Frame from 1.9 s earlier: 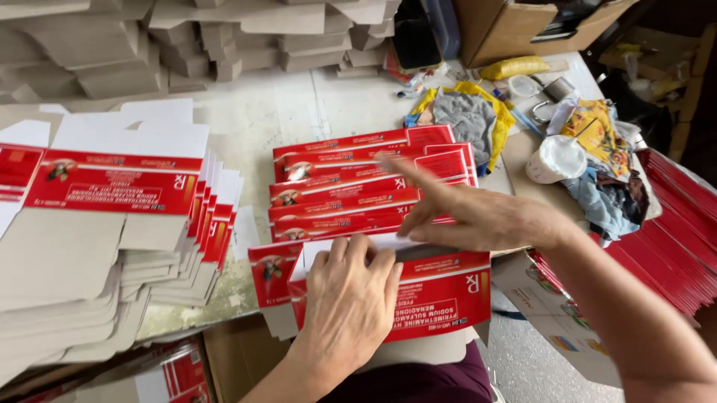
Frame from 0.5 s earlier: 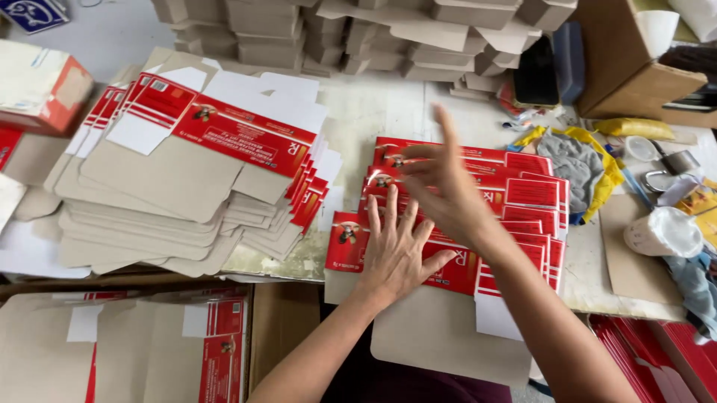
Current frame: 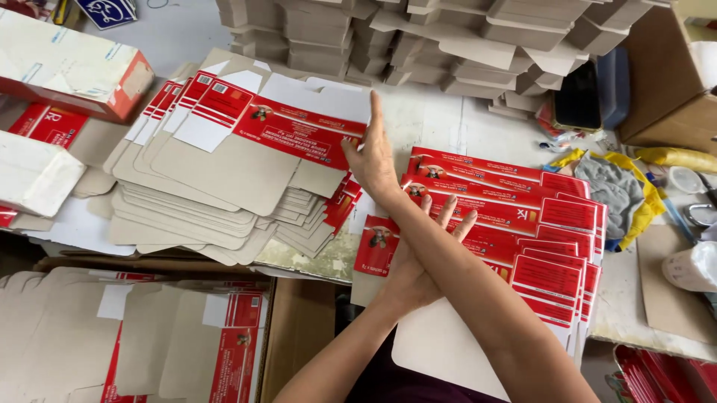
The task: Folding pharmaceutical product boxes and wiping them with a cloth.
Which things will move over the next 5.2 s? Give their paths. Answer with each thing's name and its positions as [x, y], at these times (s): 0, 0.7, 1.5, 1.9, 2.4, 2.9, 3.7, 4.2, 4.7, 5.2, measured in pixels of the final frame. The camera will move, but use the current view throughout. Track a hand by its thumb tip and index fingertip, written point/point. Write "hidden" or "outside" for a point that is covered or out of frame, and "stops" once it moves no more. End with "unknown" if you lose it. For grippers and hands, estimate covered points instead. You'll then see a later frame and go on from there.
red and white medicine carton: [263, 140] [621, 293] [556, 316] [475, 294] [459, 287] [468, 288] [467, 298] [468, 293] [479, 292] [480, 294]
left hand: [478, 265]/[470, 210] [425, 215]/[419, 180] [432, 246]/[436, 198] [381, 236]/[392, 221] [389, 237]/[379, 199] [402, 241]/[389, 191] [448, 293]/[415, 223] [450, 293]/[418, 225] [449, 292]/[415, 225] [456, 287]/[410, 243]
right hand: [341, 143]/[377, 94] outside outside [576, 269]/[620, 219] [520, 255]/[584, 219] [520, 259]/[573, 218] outside/[713, 269] [647, 275]/[649, 261] [629, 272]/[609, 248] [460, 254]/[440, 230]

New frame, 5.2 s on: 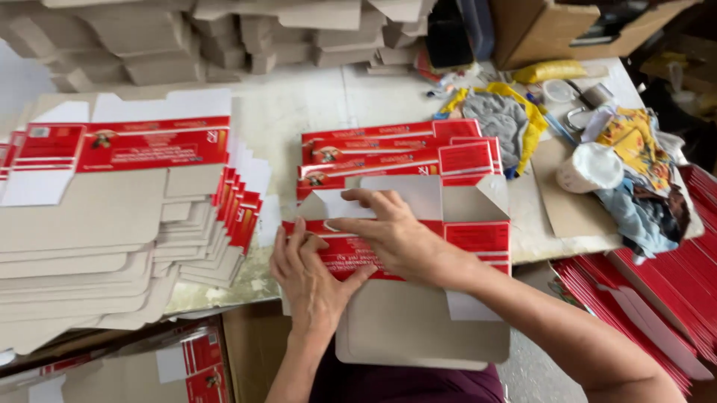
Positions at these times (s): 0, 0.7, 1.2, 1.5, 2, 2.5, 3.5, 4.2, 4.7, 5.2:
red and white medicine carton: [398, 266] [356, 281] [376, 291] [386, 286] [389, 298] [397, 278] [367, 256] [249, 264] stops
red and white medicine carton: [112, 174] [112, 174] [112, 174] [112, 174] [112, 174] [112, 174] [112, 174] [165, 168] [307, 208] [479, 258]
left hand: [374, 267]/[315, 241] [372, 284]/[351, 248] [382, 217]/[396, 194] [420, 257]/[391, 247] [408, 288]/[392, 295] [412, 276]/[395, 273] [378, 227]/[358, 189] [365, 216]/[355, 172] [283, 192]/[286, 165] [346, 220]/[342, 182]
right hand: [360, 239]/[331, 223] [441, 234]/[499, 183] [483, 244]/[559, 179] [428, 304]/[424, 202] [399, 249]/[377, 150] [433, 240]/[408, 172] [303, 183]/[296, 113] [228, 143]/[275, 72] unknown

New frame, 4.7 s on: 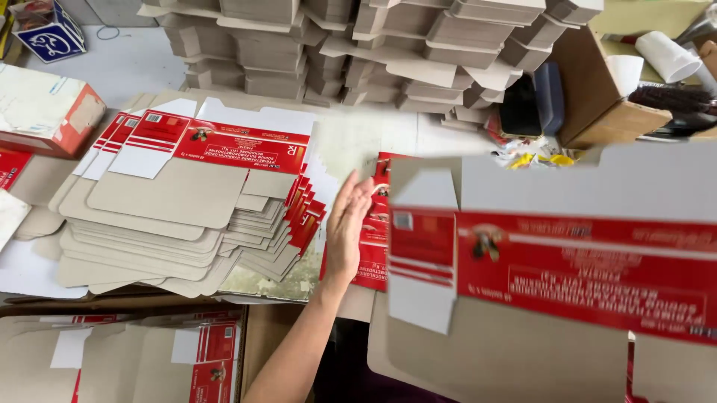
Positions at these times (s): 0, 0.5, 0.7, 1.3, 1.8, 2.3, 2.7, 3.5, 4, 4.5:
red and white medicine carton: [375, 225] [533, 307] [535, 314] [436, 287] [447, 286] [468, 289] [444, 298] [469, 296] [461, 295] [451, 291]
left hand: [361, 202]/[365, 180] [417, 240]/[417, 207] [407, 238]/[409, 216] [345, 218]/[362, 225] [373, 237]/[365, 191] [418, 290]/[382, 225] [411, 298]/[384, 230] [418, 296]/[382, 237] [427, 291]/[389, 252] [428, 295]/[398, 252]

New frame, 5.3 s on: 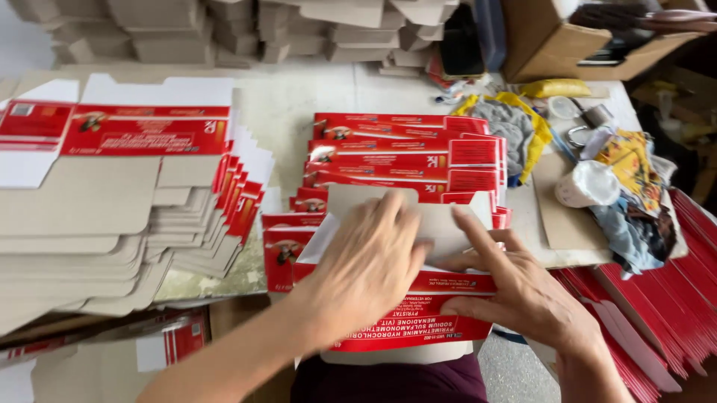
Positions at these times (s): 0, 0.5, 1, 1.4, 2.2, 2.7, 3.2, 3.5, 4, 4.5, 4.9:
red and white medicine carton: [398, 291] [421, 304] [408, 297] [390, 280] hidden hidden hidden hidden hidden hidden hidden
stack of folded red cartons: [406, 159] [406, 159] [406, 159] [406, 184] [398, 268] [407, 273] [389, 171] [416, 190] [380, 180] [369, 187] [362, 185]
left hand: [417, 250]/[418, 215] [453, 299]/[426, 302] [409, 260]/[393, 260] [369, 269]/[350, 201] [377, 287]/[363, 197] [373, 298]/[353, 235] [390, 191]/[348, 163] [409, 226]/[372, 218] [373, 226]/[334, 108] [338, 230]/[326, 149] [273, 253]/[232, 175]
right hand: [447, 311]/[461, 206] [421, 246]/[391, 172] [512, 221]/[505, 156] [423, 212]/[439, 161] [429, 288]/[396, 183] [440, 303]/[401, 183] [384, 215]/[399, 77] [366, 206]/[373, 148] [531, 120]/outside [446, 193]/[447, 66] [468, 234]/[474, 83]

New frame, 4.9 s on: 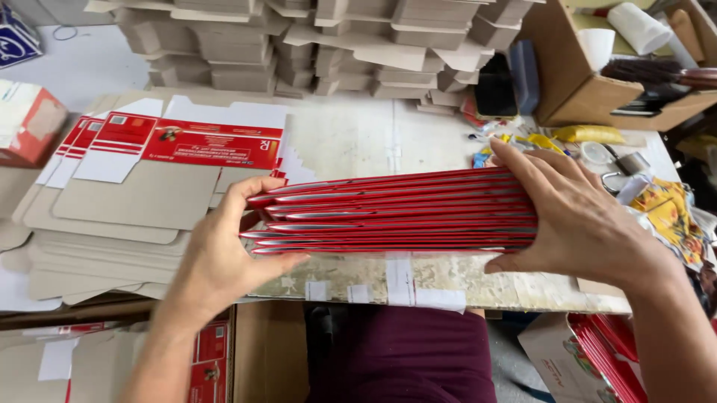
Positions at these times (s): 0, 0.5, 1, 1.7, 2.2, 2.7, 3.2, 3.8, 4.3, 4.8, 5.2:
stack of folded red cartons: [392, 213] [412, 210] [406, 208] [420, 202] [444, 197] [424, 187] [423, 179] [444, 181] [450, 181] [471, 210] [477, 214]
grey cloth with yellow and blue trim: [521, 149] [521, 149] [521, 149] [613, 148] [451, 201] [479, 197] [476, 202] [467, 218] [459, 223] [482, 226] [447, 245]
left hand: [306, 263]/[281, 190] [334, 246]/[278, 181] [339, 266]/[291, 187] [350, 262]/[306, 195] [385, 260]/[334, 214] [387, 254]/[330, 209] [385, 250]/[325, 203] [393, 256]/[341, 212] [404, 254]/[353, 218] [404, 277]/[374, 243] [389, 281]/[357, 243]
right hand: [489, 270]/[503, 133] [504, 235]/[530, 122] [536, 211]/[573, 114] [626, 171]/[643, 139] [401, 235]/[379, 183] [447, 204]/[471, 142] [428, 214]/[455, 157] [407, 231]/[389, 188] [473, 227]/[501, 176] [431, 248]/[425, 216] [413, 276]/[413, 239]

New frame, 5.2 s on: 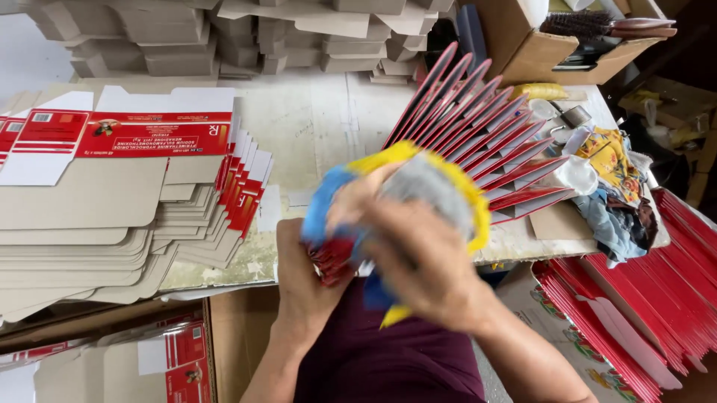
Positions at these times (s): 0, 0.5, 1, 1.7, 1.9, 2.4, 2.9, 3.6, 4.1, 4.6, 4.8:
stack of folded red cartons: [431, 179] [410, 203] [367, 210] [297, 241] [309, 293] [306, 221] [323, 165] [330, 105] [304, 100] [310, 100] [313, 102]
grey cloth with yellow and blue trim: [401, 213] [438, 204] [488, 254] [426, 103] stops
left hand: [355, 259]/[315, 225] [367, 279]/[307, 229] [302, 281]/[263, 249] [215, 340]/[166, 306] [221, 368]/[184, 321] [220, 316]/[188, 255] [242, 236]/[148, 145] [172, 85]/[182, 69] [114, 115]/[165, 104] [137, 113]/[184, 105] [132, 108]/[187, 122]
right hand: [371, 249]/[364, 211] [389, 227]/[382, 173] [558, 278]/[571, 236] [424, 288]/[462, 159] [417, 283]/[402, 160] [424, 236]/[410, 92] [437, 197]/[429, 91] [424, 157]/[504, 71] [422, 161]/[505, 94] [426, 162]/[514, 98] [425, 168]/[515, 97]

